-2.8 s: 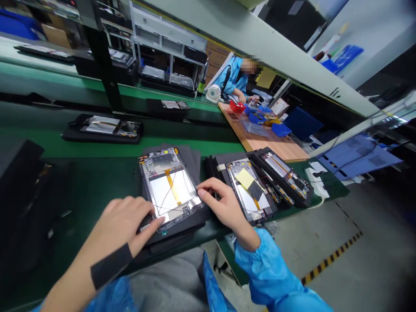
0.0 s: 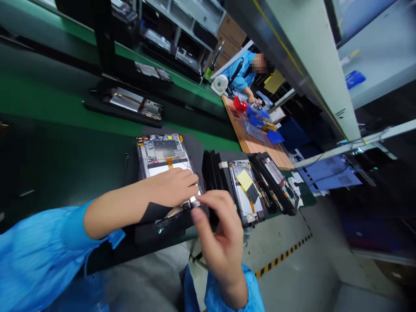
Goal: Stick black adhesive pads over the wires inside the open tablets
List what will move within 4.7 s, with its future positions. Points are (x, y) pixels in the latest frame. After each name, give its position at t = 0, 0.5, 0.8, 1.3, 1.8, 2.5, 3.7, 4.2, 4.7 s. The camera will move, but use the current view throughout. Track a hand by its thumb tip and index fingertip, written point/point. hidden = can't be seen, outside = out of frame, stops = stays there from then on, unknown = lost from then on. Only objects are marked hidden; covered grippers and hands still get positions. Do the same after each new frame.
black adhesive pad: hidden (163, 223) (179, 221) (213, 201) (207, 204) (200, 201) (204, 195) stops
right hand: (196, 207)/(192, 197) (160, 214)/(156, 222) (172, 221)/(170, 231) (222, 199)/(219, 206) (205, 211)/(217, 198) (197, 214)/(201, 205) (218, 196)/(201, 200) (202, 187)/(202, 198) (193, 193)/(201, 196)

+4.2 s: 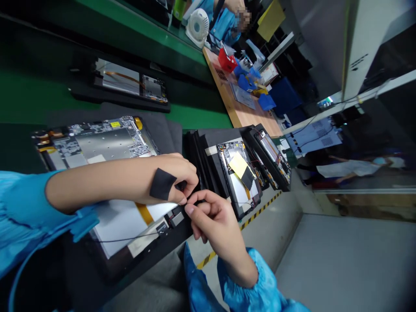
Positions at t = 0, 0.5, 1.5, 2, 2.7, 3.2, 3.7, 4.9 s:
black adhesive pad: (188, 204) (186, 203) (179, 213) hidden hidden hidden hidden hidden
right hand: (183, 202)/(187, 208) (171, 207)/(184, 204) (187, 220)/(180, 207) unknown

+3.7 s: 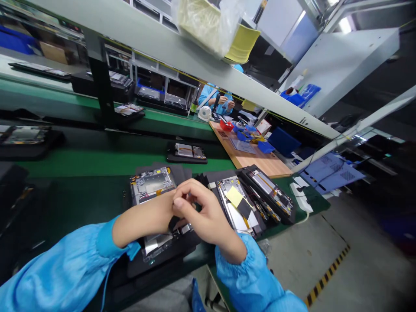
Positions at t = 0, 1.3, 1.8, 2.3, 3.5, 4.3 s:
black adhesive pad: (177, 217) (187, 201) (188, 198) (192, 196) (179, 191) (180, 196)
left hand: (183, 216)/(194, 216) (177, 181)/(177, 193) (171, 194)/(177, 207) (174, 186)/(177, 198) (173, 185)/(173, 195) (175, 186)/(174, 196)
right hand: (174, 200)/(174, 208) (189, 218)/(191, 199) (188, 212)/(191, 194) (195, 198)/(193, 194) (180, 193)/(174, 190) (176, 214)/(173, 196)

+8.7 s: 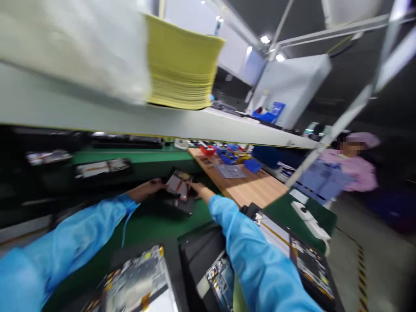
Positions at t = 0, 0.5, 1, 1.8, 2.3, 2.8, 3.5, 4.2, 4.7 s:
open tablet on black foam sheet: (179, 185) (127, 266) (137, 289) (132, 293) outside outside outside outside outside
left hand: (170, 180)/(167, 183) outside outside outside unknown
right hand: (185, 178)/(186, 178) (146, 228)/(167, 231) (150, 266)/(165, 265) (131, 276)/(162, 244) outside/(157, 289) outside outside unknown

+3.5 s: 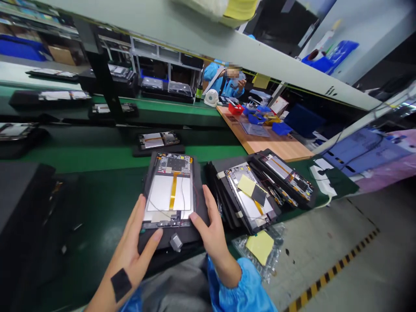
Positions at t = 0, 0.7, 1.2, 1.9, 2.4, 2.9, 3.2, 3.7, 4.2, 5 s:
black adhesive pad: hidden hidden hidden hidden hidden (101, 292) (99, 298) (126, 308) (192, 237) (193, 221)
small silver wired speaker: (176, 243) (181, 239) (186, 228) (180, 224) (180, 225) stops
left hand: (155, 226)/(142, 198) (173, 244)/(180, 242) (176, 232)/(182, 232) (163, 238)/(174, 232) (161, 238)/(173, 232) (159, 238)/(177, 224) (154, 245)/(172, 226) (162, 244)/(175, 233) (169, 222)/(177, 228) (186, 218)/(182, 218)
right hand: (191, 213)/(203, 187) (189, 241)/(186, 234) (191, 232)/(185, 224) (183, 232)/(187, 232) (178, 231)/(181, 225) (108, 280)/(105, 279) (112, 283)/(106, 292) (147, 288)/(148, 291) (197, 241)/(198, 229) (196, 233)/(192, 230)

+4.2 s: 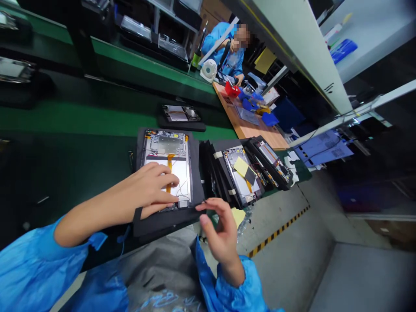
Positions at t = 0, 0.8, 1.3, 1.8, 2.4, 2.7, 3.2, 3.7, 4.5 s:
black adhesive pad: (198, 211) (199, 196) (198, 198) (192, 198) (191, 197) (195, 196) (185, 197) stops
left hand: (170, 197)/(178, 202) (187, 194)/(183, 194) (189, 194)/(184, 190) (193, 194)/(186, 187) (194, 190)/(187, 187) (194, 190)/(187, 188) (195, 193)/(189, 189) stops
right hand: (202, 215)/(203, 203) (202, 207)/(195, 204) (197, 197)/(188, 202) (188, 198)/(186, 203) (187, 195)/(189, 202) (187, 195)/(193, 196) (173, 215)/(176, 202) (187, 214)/(188, 200) (188, 210)/(185, 200)

